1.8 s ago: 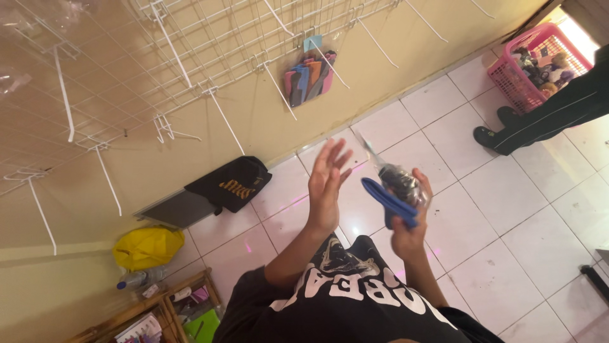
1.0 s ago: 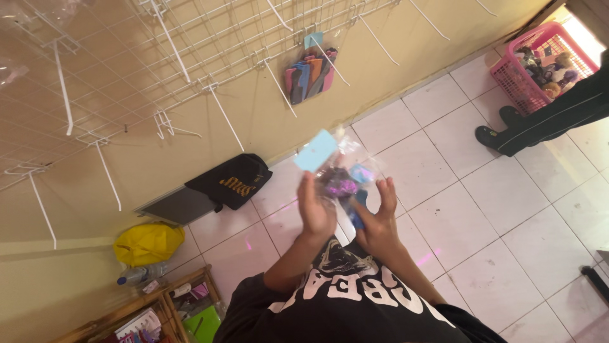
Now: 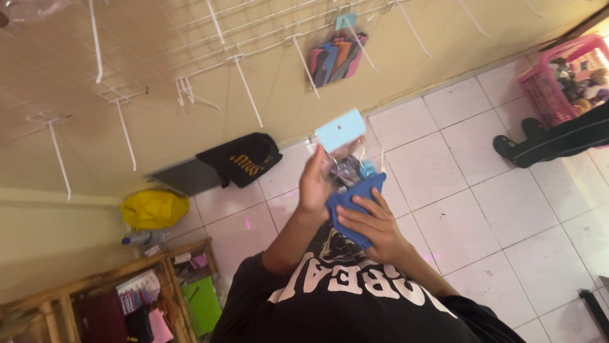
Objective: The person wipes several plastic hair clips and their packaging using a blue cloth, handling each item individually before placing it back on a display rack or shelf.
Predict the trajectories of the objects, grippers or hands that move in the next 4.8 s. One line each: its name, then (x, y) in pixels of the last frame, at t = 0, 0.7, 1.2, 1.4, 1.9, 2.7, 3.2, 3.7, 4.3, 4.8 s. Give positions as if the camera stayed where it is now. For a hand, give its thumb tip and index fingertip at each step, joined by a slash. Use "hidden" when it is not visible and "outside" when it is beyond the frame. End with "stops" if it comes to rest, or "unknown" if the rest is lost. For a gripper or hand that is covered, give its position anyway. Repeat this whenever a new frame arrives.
blue cloth: (354, 205) (326, 181) (332, 161) (323, 195) (359, 143) (336, 229) (372, 193) (371, 197) (414, 149) (383, 200)
hair clip packet with blue card: (344, 152) (305, 145) (318, 182) (297, 160) (330, 163) (307, 150) (352, 148) (381, 153) (394, 167) (345, 144)
left hand: (316, 145)/(346, 135) (275, 149)/(307, 136) (302, 161)/(334, 174) (262, 155)/(295, 145) (297, 160)/(332, 153) (261, 146)/(276, 118) (309, 146)/(299, 125) (357, 151)/(374, 134) (388, 165)/(411, 174) (317, 143)/(346, 134)
right hand: (356, 227)/(342, 209) (336, 199)/(316, 189) (342, 176)/(325, 156) (337, 213)/(317, 199) (371, 158)/(367, 137) (343, 218)/(335, 216) (386, 185)/(366, 166) (376, 198)/(376, 188) (410, 164)/(421, 139) (399, 189)/(377, 181)

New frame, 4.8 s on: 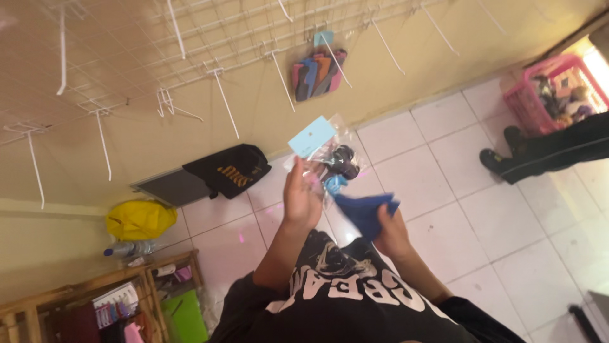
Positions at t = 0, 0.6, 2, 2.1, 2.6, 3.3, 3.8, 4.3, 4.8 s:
blue cloth: (366, 212) (354, 164) outside outside outside (333, 43) (255, 202) (238, 326) outside
hair clip packet with blue card: (326, 157) (279, 168) outside outside outside outside hidden hidden hidden
left hand: (299, 156)/(329, 147) (241, 178)/(260, 160) outside outside outside (205, 70)/outside (257, 215)/(252, 203) (225, 342)/(222, 334) outside
right hand: (382, 202)/(361, 194) (370, 144)/(340, 141) outside outside outside (335, 5)/outside (257, 190)/(259, 192) (231, 310)/(225, 307) outside

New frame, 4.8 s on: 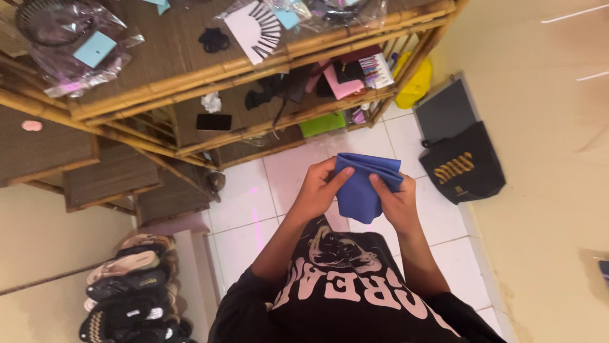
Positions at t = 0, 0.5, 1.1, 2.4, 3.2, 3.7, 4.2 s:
blue cloth: (364, 185) (346, 136) (395, 49) (393, 60) (382, 126) (365, 141) (330, 127)
clear packet with dark hair accessory: hidden hidden outside (381, 1) (383, 53) (374, 98) (306, 88)
left hand: (351, 172)/(358, 169) (331, 124)/(325, 124) (376, 25)/(379, 31) (358, 38)/(370, 43) (342, 63)/(354, 52) (318, 64)/(341, 55) (283, 85)/(278, 96)
right hand: (373, 177)/(367, 170) (357, 127)/(351, 125) (395, 47)/(397, 39) (399, 61)/(395, 55) (392, 134)/(388, 109) (381, 147)/(382, 130) (341, 124)/(338, 111)

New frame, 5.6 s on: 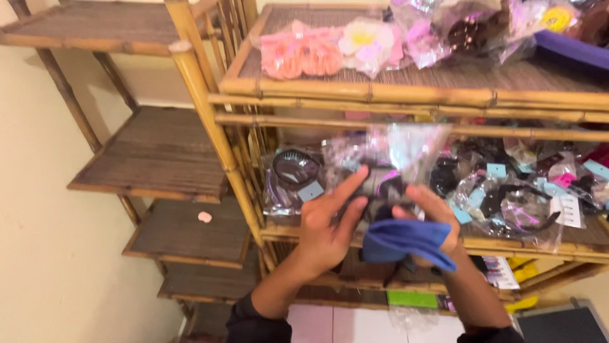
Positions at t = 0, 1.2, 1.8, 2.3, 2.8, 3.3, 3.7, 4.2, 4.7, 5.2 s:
blue cloth: (404, 243) (448, 60) (391, 284) (434, 306) (453, 293) (427, 248) (376, 163) (382, 159) (554, 335) outside
purple flower clip packet with pink card: hidden hidden hidden hidden hidden hidden hidden hidden (483, 244) outside
left hand: (369, 201)/(368, 168) (383, 41)/(381, 39) (380, 274)/(379, 276) (417, 274)/(414, 287) (435, 289)/(429, 285) (404, 244)/(401, 241) (355, 165)/(343, 156) (378, 154)/(370, 147) (466, 256)/(460, 231) outside
right hand: (396, 229)/(397, 212) (475, 35)/(484, 50) (400, 284)/(392, 278) (434, 315)/(436, 301) (452, 298)/(452, 296) (432, 246)/(426, 241) (388, 152)/(384, 152) (390, 145)/(392, 133) (599, 342)/(549, 302) outside

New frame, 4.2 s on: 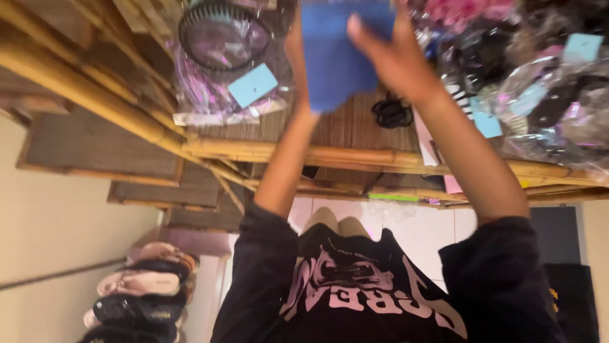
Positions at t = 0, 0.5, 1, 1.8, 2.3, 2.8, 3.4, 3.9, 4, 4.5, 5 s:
blue cloth: (343, 52) (488, 310) outside outside outside outside outside outside outside outside outside
purple flower clip packet with pink card: hidden (453, 192) outside outside outside outside outside outside outside outside outside
left hand: (341, 37)/(331, 19) (426, 206)/(429, 170) outside outside outside outside outside outside outside outside outside
right hand: (358, 30)/outside (531, 328)/(500, 273) outside outside outside outside outside outside outside outside outside

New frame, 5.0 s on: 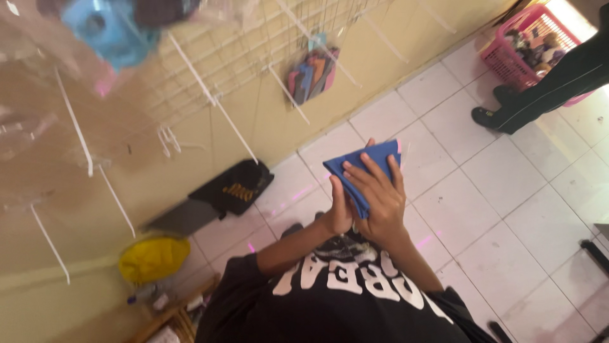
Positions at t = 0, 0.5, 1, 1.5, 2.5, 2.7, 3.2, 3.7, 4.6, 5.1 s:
blue cloth: (362, 171) (351, 207) (363, 229) (424, 143) (396, 204) (401, 212) (462, 193) (372, 217) (359, 193) (365, 195)
purple flower clip packet with pink card: (369, 180) (375, 173) (371, 187) (347, 177) (385, 182) (386, 189) (371, 185) (326, 177) hidden hidden
left hand: (326, 173)/(371, 146) (301, 218)/(356, 163) (329, 229)/(336, 154) (317, 170)/(345, 162) (374, 186)/(391, 161) (368, 175)/(392, 160) (348, 178)/(349, 147) (280, 177)/(285, 147) (342, 187)/(361, 177) (341, 190)/(357, 175)
right hand: (353, 190)/(349, 170) (344, 222)/(342, 221) (372, 261)/(365, 237) (445, 160)/(427, 137) (395, 213)/(388, 210) (407, 227)/(400, 223) (473, 212)/(455, 191) (394, 210)/(363, 216) (364, 212)/(362, 189) (362, 211)/(368, 181)

